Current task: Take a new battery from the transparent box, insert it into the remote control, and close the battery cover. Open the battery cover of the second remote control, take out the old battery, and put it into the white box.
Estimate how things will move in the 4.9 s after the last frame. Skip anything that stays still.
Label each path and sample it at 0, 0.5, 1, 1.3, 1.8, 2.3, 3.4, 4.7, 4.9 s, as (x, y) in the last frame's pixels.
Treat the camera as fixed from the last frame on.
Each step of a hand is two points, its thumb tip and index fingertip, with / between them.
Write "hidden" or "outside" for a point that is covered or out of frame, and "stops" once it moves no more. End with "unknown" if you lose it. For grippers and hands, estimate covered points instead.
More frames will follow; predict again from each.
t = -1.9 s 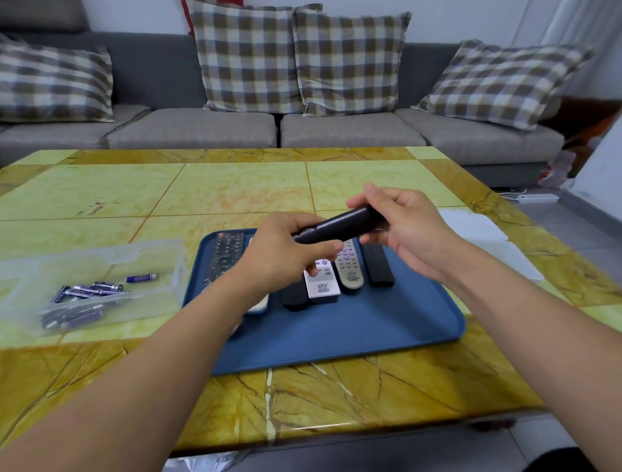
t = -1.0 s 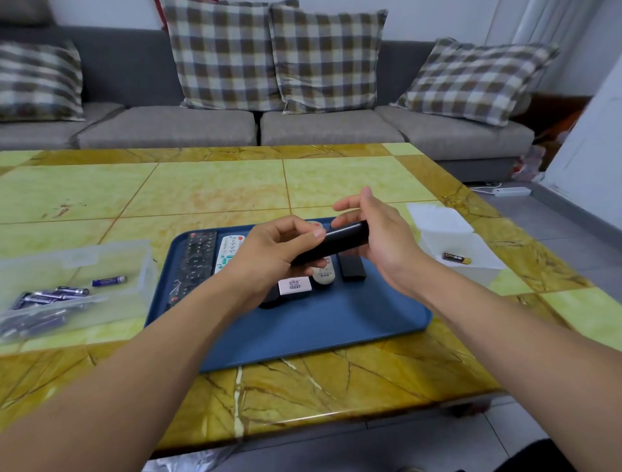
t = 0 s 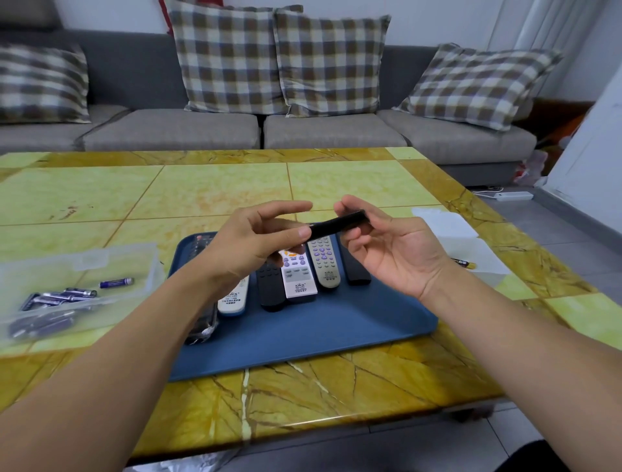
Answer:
black remote with rounded ends: (328, 227) (306, 235) (321, 257) (384, 233) (380, 243) (366, 258) stops
long slim black remote: (354, 265) (354, 265) (354, 265) (354, 265) (354, 265) (354, 265) (316, 206) (233, 254) (245, 265)
blue and orange battery: hidden hidden hidden hidden hidden hidden hidden (248, 211) (265, 224)
blue and orange battery: hidden hidden hidden hidden hidden hidden hidden (255, 215) (273, 228)
left hand: (306, 233)/(313, 214) (307, 242)/(310, 238) (327, 271)/(320, 233) (331, 288)/(329, 245) (316, 299)/(328, 259) (317, 301)/(328, 259) (242, 197)/(282, 221) (249, 208)/(265, 242) (264, 222)/(279, 249)
right hand: (360, 219)/(340, 204) (348, 221)/(327, 207) (324, 282)/(334, 276) (369, 252)/(385, 272) (373, 255)/(390, 267) (376, 265)/(394, 262) (357, 215)/(341, 214) (305, 239)/(309, 239) (309, 235)/(308, 225)

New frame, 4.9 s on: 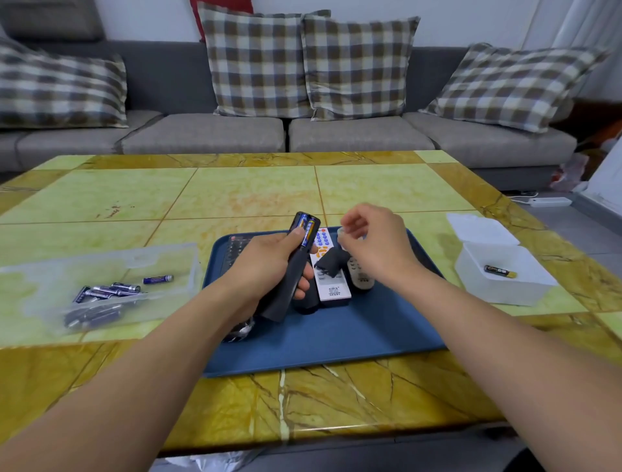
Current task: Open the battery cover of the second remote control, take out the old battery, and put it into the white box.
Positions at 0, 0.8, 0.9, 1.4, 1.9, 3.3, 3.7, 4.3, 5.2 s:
long slim black remote: (291, 267) (325, 270) (322, 271) (317, 275) (319, 272) (316, 266) (301, 207) (303, 207) (321, 216)
blue and orange battery: (302, 227) (323, 229) (322, 229) hidden hidden hidden hidden (345, 232) (363, 232)
blue and orange battery: (310, 231) (329, 230) (328, 230) hidden hidden (338, 234) (325, 239) (308, 230) (345, 233)
left hand: (301, 224)/(314, 252) (330, 232)/(336, 253) (328, 233)/(332, 256) (330, 237)/(332, 261) (332, 236)/(332, 260) (345, 262)/(342, 250) (300, 202)/(311, 201) (292, 206)/(325, 218) (315, 213)/(338, 218)
right hand: (343, 239)/(343, 229) (334, 217)/(336, 215) (334, 219)/(334, 219) (334, 220)/(333, 220) (339, 217)/(332, 215) (340, 209)/(338, 232) (321, 227)/(328, 251) (310, 236)/(318, 223) (334, 231)/(339, 228)

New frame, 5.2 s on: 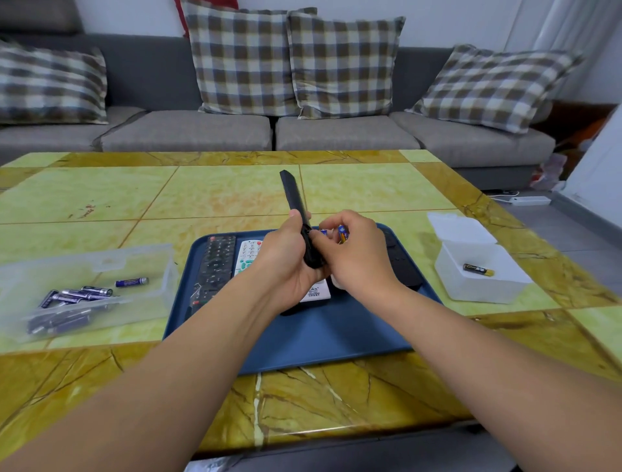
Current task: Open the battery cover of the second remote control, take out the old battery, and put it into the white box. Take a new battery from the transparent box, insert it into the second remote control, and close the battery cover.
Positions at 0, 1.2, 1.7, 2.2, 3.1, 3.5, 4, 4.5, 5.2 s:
long slim black remote: (300, 216) (364, 222) (370, 236) (294, 188) outside outside outside outside (133, 190)
blue and orange battery: (342, 232) (438, 235) (492, 272) hidden hidden hidden hidden hidden hidden
blue and orange battery: (324, 233) hidden (480, 255) hidden hidden hidden hidden hidden hidden
left hand: (294, 213)/(317, 218) (371, 240)/(385, 231) (373, 247)/(380, 241) (313, 215)/(320, 222) (14, 226)/(12, 257) (14, 226)/(10, 231) (10, 238)/(27, 241) (14, 241)/(23, 257) (181, 208)/(189, 229)
right hand: (312, 231)/(318, 228) (434, 225)/(425, 227) (484, 263)/(470, 257) (319, 253)/(303, 250) (68, 305)/(72, 252) (126, 292)/(108, 277) (88, 300)/(88, 285) (102, 288)/(94, 292) (208, 244)/(203, 254)

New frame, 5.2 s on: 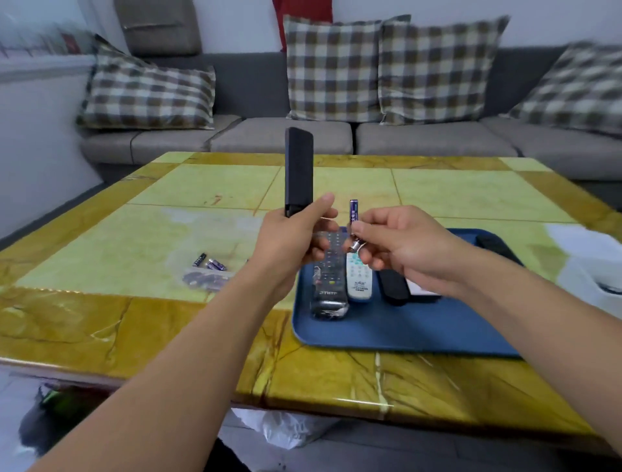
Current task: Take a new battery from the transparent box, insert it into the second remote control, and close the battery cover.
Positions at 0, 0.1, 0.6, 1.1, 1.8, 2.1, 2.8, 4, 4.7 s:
long slim black remote: (298, 180) (348, 183) (405, 205) (411, 220) (430, 214) (432, 203) (426, 204) (405, 193) (394, 208)
purple and silver battery: (354, 213) (386, 226) (467, 218) (476, 204) (454, 215) (451, 215) (440, 210) (404, 223) (402, 234)
purple and silver battery: (357, 245) (388, 254) (444, 236) (501, 216) (502, 212) (504, 204) (472, 220) (482, 227) (446, 222)
left hand: (333, 197)/(334, 216) (390, 211)/(381, 221) (459, 209)/(451, 212) (459, 212)/(464, 217) (431, 205)/(443, 228) (440, 219)/(449, 222) (420, 208)/(444, 215) (402, 203)/(420, 200) (406, 217)/(413, 214)
right hand: (351, 229)/(346, 238) (385, 238)/(377, 247) (480, 217)/(465, 214) (458, 199)/(469, 199) (462, 198)/(469, 203) (456, 196)/(466, 196) (427, 208)/(442, 208) (479, 188)/(460, 221) (441, 214)/(439, 210)

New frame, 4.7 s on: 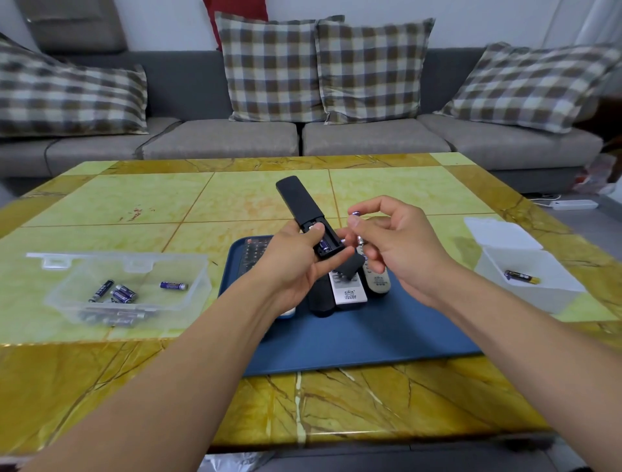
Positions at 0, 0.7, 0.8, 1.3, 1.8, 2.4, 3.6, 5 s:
long slim black remote: (309, 216) (299, 220) (300, 221) (322, 217) (329, 207) (299, 228) (307, 205) (329, 225)
black battery cover: (350, 266) hidden hidden hidden hidden (347, 263) (327, 236) (336, 258)
purple and silver battery: (320, 242) (307, 237) (308, 238) (325, 239) (329, 233) (298, 253) hidden hidden
purple and silver battery: (358, 228) (317, 236) (318, 237) (337, 245) (338, 233) (308, 254) hidden hidden
left hand: (321, 225)/(330, 220) (321, 239)/(321, 230) (322, 240)/(321, 230) (337, 239)/(341, 227) (343, 232)/(353, 221) (310, 251)/(314, 242) (300, 197)/(333, 205) (314, 203)/(341, 211)
right hand: (351, 221)/(350, 216) (329, 255)/(323, 259) (332, 256)/(326, 260) (340, 265)/(342, 233) (340, 245)/(334, 243) (337, 281)/(343, 245) (333, 239)/(336, 244) (341, 267)/(345, 280)

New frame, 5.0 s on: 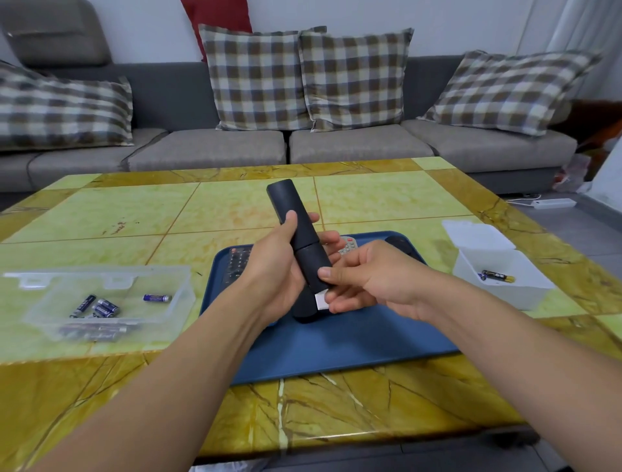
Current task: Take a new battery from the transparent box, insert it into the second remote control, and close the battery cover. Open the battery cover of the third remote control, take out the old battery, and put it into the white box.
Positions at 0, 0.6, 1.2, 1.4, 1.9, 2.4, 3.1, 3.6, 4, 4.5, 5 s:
long slim black remote: (298, 234) (278, 242) (347, 241) (386, 215) (377, 273) (380, 265) (387, 279) stops
black battery cover: (314, 265) (299, 260) (346, 272) hidden hidden hidden hidden hidden hidden hidden hidden
gray remote with black back: (348, 245) (348, 245) (348, 245) (348, 245) (348, 245) (348, 245) (348, 245) (345, 259) (352, 214) (343, 264) (324, 271)
left hand: (291, 211)/(319, 218) (268, 221)/(293, 223) (342, 224)/(350, 241) (339, 263)/(336, 242) (343, 307)/(343, 274) (342, 311)/(345, 272) (342, 312)/(345, 272) (334, 310)/(332, 281) (337, 276)/(330, 262) (351, 242)/(362, 248) (350, 248)/(352, 240)
right hand: (319, 273)/(324, 285) (307, 254)/(307, 273) (326, 255)/(316, 257) (389, 235)/(388, 240) (377, 267)/(387, 272) (375, 284)/(390, 273) (365, 277)/(388, 280) (340, 274)/(359, 268) (354, 235)/(353, 240) (375, 230)/(354, 197) (340, 236)/(343, 219)

